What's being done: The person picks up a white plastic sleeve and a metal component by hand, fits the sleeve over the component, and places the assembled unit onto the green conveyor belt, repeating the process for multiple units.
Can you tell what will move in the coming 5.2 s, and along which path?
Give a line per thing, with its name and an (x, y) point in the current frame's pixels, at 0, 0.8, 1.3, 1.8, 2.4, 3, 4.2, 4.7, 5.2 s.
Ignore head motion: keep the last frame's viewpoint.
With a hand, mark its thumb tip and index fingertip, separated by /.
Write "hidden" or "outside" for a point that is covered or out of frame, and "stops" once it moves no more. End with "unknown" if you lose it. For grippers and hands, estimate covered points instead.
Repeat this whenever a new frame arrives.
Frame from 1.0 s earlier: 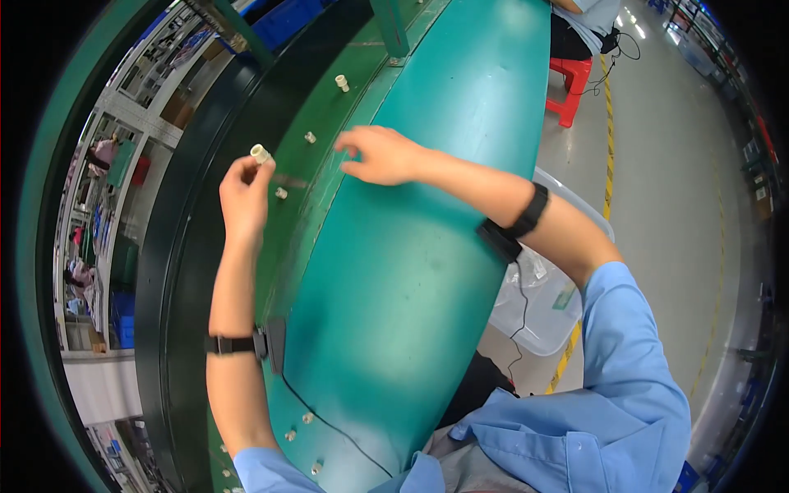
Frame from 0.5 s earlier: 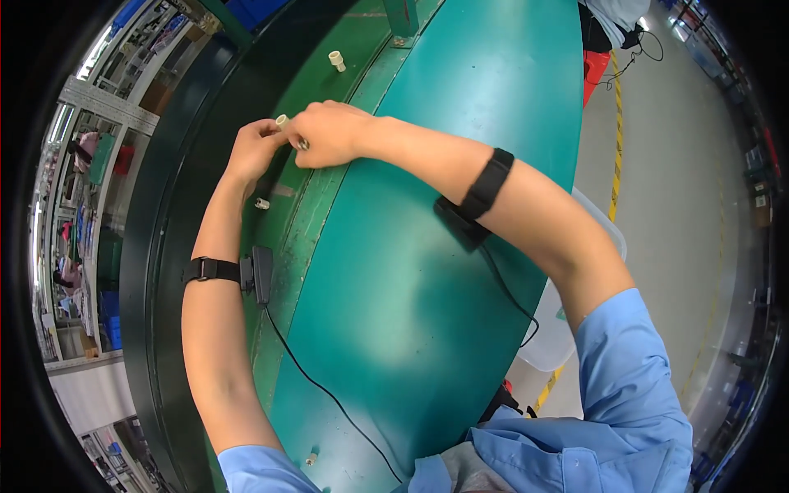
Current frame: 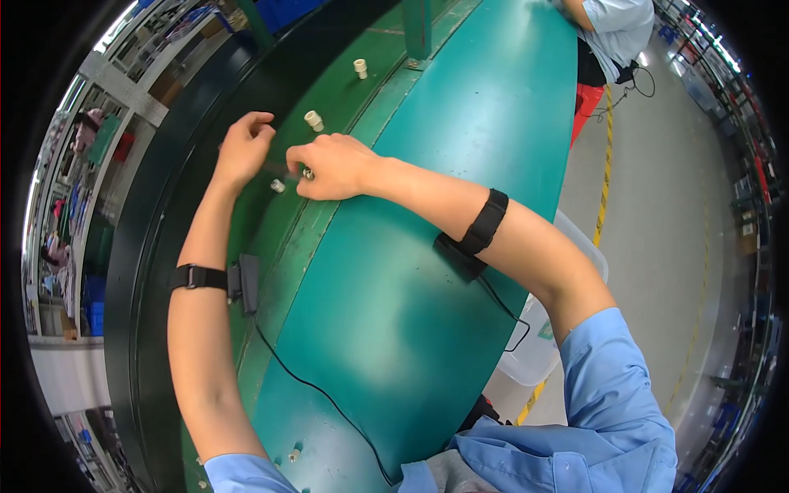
small metal component: (307, 174) (261, 299) (277, 432) (282, 422) stops
small metal component: (277, 186) (256, 305) (271, 436) stops
small metal component: hidden (221, 344) (267, 491) stops
small metal component: hidden (199, 461) (199, 461) (199, 461) (201, 434) outside stops
small metal component: hidden hidden (204, 391) (204, 391) (202, 395) (269, 401) hidden (287, 401) (287, 401)
small metal component: hidden hidden (198, 430) (198, 430) (198, 430) (262, 407) hidden (277, 399) (277, 399)
small metal component: hidden outside outside outside outside outside (204, 488) outside outside
left hand: (270, 137)/(271, 129) (224, 345)/(222, 338) (277, 487)/(266, 482) (256, 491)/(241, 483) (206, 434)/(199, 428) outside (203, 486)/(198, 481) outside outside
right hand: (309, 185)/(303, 174) (265, 301)/(259, 288) (285, 424)/(277, 418) (287, 408)/(272, 393) (212, 383)/(205, 375) (283, 374)/(277, 368) (219, 458)/(213, 450) (210, 475)/(201, 467) (211, 480)/(209, 477)

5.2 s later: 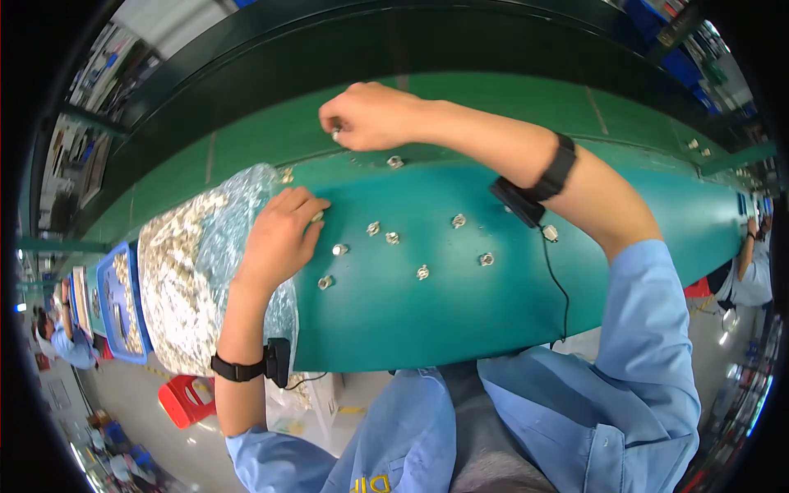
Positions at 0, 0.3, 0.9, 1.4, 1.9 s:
small metal component: (337, 132) (286, 244) (245, 415) (290, 410) (554, 360)
white plastic sleeve: hidden hidden hidden (313, 336) (518, 326)
left hand: (314, 223)/(321, 204) (286, 272)/(274, 248) (275, 391)/(260, 379) (327, 361)/(315, 345) (482, 334)/(481, 311)
right hand: (343, 137)/(336, 134) (278, 268)/(288, 255) (214, 263)/(215, 258) (323, 338)/(301, 323) (534, 330)/(521, 339)

